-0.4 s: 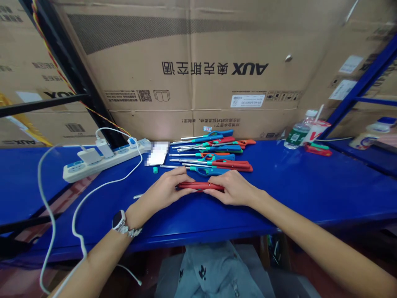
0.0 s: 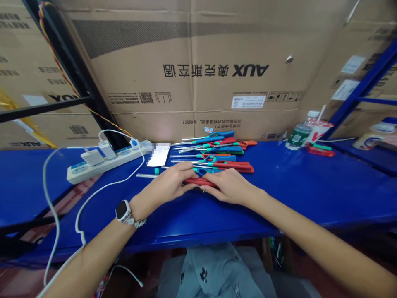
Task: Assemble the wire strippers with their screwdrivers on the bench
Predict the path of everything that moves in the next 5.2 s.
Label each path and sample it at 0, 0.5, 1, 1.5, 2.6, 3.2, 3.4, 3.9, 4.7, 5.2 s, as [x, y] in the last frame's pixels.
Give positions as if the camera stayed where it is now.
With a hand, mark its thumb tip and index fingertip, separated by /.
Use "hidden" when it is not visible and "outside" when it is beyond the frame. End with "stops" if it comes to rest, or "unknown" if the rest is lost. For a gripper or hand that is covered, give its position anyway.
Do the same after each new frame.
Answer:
red utility lighter with long metal nozzle: [195, 181] [200, 159] [187, 169] [175, 163] [181, 173] [138, 179] [138, 179] [168, 166] [194, 164] [191, 166]
small teal plastic cap: [156, 171] [156, 171] [156, 171] [156, 171] [156, 171] hidden hidden hidden [229, 149] [226, 152]
left hand: [199, 183]/[197, 183] [192, 166]/[184, 174] [189, 146]/[189, 160] [183, 163]/[173, 174] [185, 177]/[183, 181] [142, 178]/[137, 186] [141, 180]/[136, 186] [170, 168]/[166, 172] [195, 167]/[190, 170] [193, 167]/[188, 172]
right hand: [202, 187]/[208, 186] [206, 169]/[212, 176] [188, 164]/[187, 183] [187, 157]/[186, 162] [186, 163]/[187, 169] [155, 172]/[160, 170] [155, 171]/[159, 170] [197, 152]/[200, 156] [227, 144]/[230, 149] [224, 146]/[229, 151]

